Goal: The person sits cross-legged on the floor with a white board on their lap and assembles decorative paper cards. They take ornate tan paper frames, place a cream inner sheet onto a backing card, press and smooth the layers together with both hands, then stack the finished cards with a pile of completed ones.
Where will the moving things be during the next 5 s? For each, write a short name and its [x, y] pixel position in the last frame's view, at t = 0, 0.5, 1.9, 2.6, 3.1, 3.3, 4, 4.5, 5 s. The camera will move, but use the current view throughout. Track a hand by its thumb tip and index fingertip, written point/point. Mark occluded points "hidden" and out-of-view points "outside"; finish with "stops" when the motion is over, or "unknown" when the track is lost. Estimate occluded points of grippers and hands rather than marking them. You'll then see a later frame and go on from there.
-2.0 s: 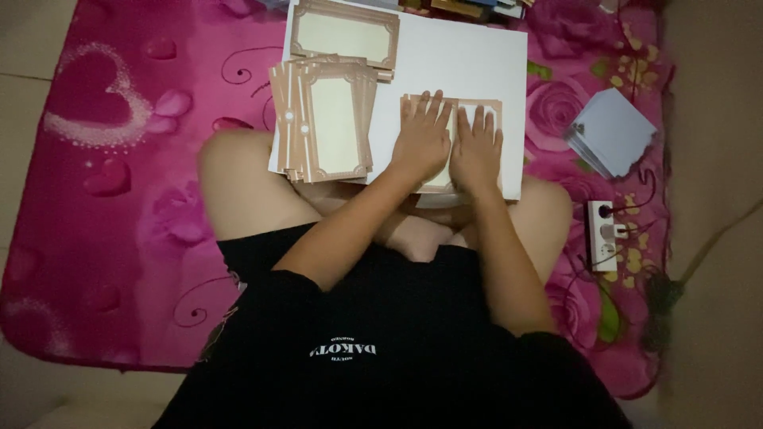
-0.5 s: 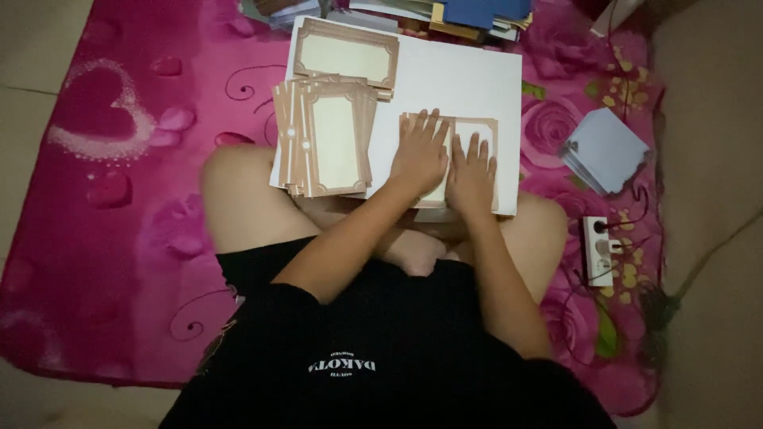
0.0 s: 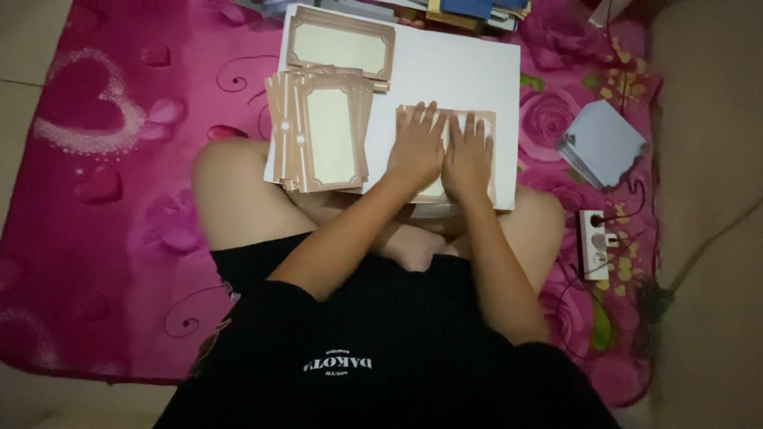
right hand: [449, 146]/[452, 118] [454, 143]/[454, 117] [453, 161]/[455, 134] [449, 150]/[453, 124] [455, 152]/[448, 121] [452, 143]/[451, 110] [453, 152]/[456, 128] [452, 135]/[454, 109] [449, 138]/[450, 111]

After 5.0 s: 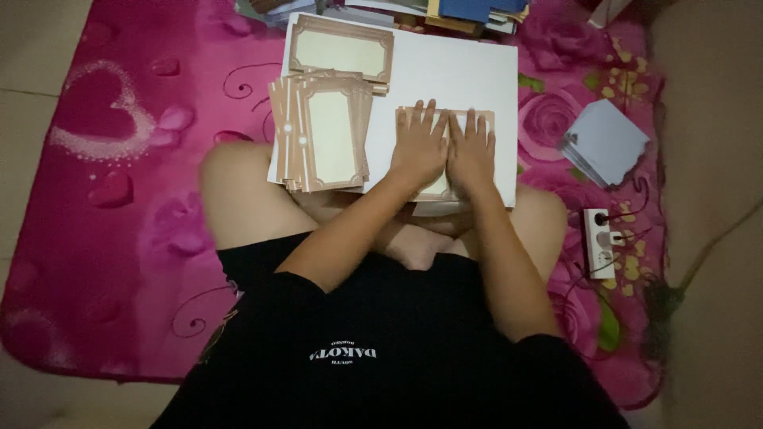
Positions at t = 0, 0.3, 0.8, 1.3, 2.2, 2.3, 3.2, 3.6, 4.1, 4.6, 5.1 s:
right hand: [451, 142]/[451, 116] [453, 159]/[454, 132] [452, 161]/[455, 134] [453, 144]/[454, 117] [457, 181]/[456, 151] [456, 173]/[455, 144] [456, 152]/[459, 127] [455, 162]/[459, 134] [459, 185]/[462, 151] [459, 184]/[449, 152] [456, 150]/[454, 122]

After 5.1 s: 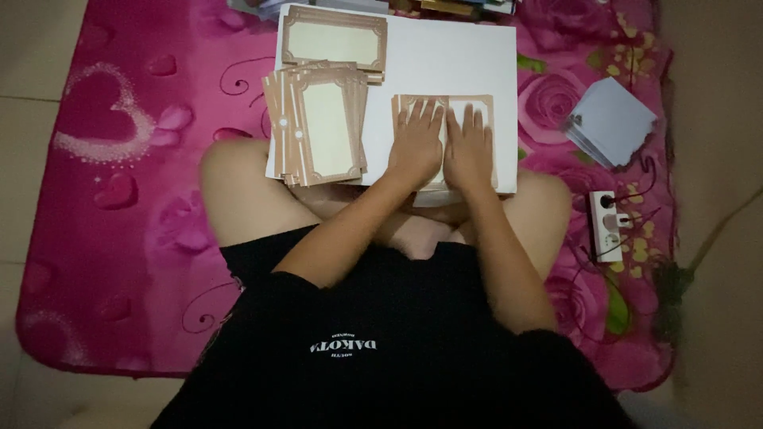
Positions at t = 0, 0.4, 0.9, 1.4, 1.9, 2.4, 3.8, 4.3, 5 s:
tan-framed cream paper card: [423, 142] [423, 142] [423, 142] [423, 142] [423, 142] [423, 142] [326, 127] stops
left hand: [431, 139]/[441, 109] [440, 142]/[444, 112] [447, 122]/[451, 95] [449, 114]/[452, 87] [442, 130]/[435, 97] [444, 146]/[440, 116] [378, 202]/[381, 151] [444, 152]/[449, 140] [447, 139]/[449, 134]
right hand: [451, 140]/[450, 111] [448, 143]/[451, 112] [451, 170]/[454, 143] [453, 164]/[456, 134] [447, 158]/[449, 130] [443, 117]/[446, 94] [459, 174]/[498, 149] [478, 169]/[495, 144] [440, 171]/[449, 145]

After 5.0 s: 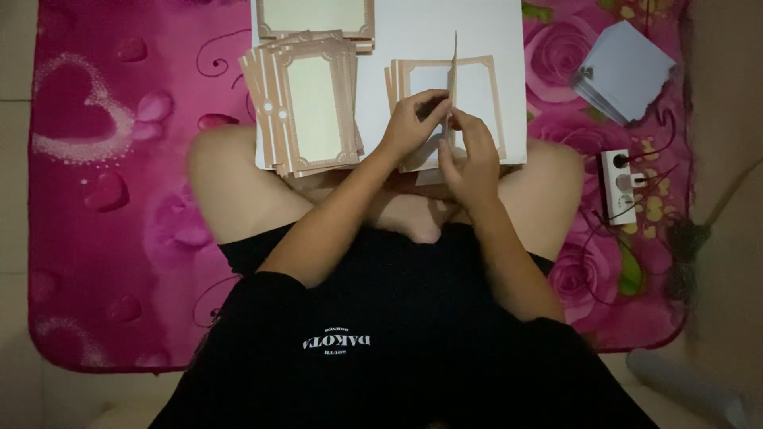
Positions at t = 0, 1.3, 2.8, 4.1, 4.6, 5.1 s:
tan-framed cream paper card: [449, 116] [423, 111] stops
left hand: [448, 102]/[451, 96] [445, 104]/[442, 67] [433, 102]/[441, 66] [446, 91]/[448, 58] [445, 88]/[447, 59] [440, 86]/[441, 55]
right hand: [441, 139]/[450, 109] [450, 141]/[451, 106] [450, 92]/[452, 60] [449, 135]/[453, 103] [450, 120]/[453, 90] [451, 113]/[453, 81]

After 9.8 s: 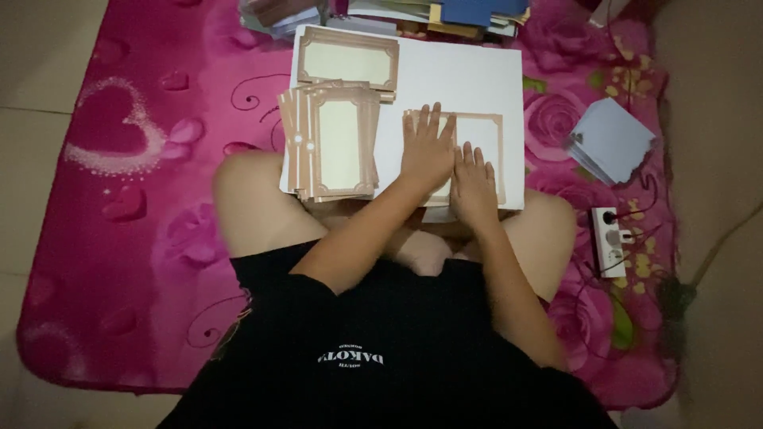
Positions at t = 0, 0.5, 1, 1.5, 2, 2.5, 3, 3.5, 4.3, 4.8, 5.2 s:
left hand: [452, 140]/[453, 117] [451, 144]/[448, 117] [452, 138]/[452, 113] [443, 150]/[443, 123] [441, 152]/[440, 123] [454, 137]/[453, 113] [453, 145]/[451, 120] [452, 137]/[451, 115] [446, 147]/[445, 116] stops
right hand: [455, 176]/[457, 149] [452, 174]/[455, 149] [455, 173]/[456, 146] [458, 170]/[449, 142] [455, 168]/[449, 139] [459, 165]/[459, 134] [454, 155]/[455, 127] [457, 162]/[455, 134] [455, 171]/[457, 144] [456, 170]/[456, 141] [454, 145]/[456, 119]

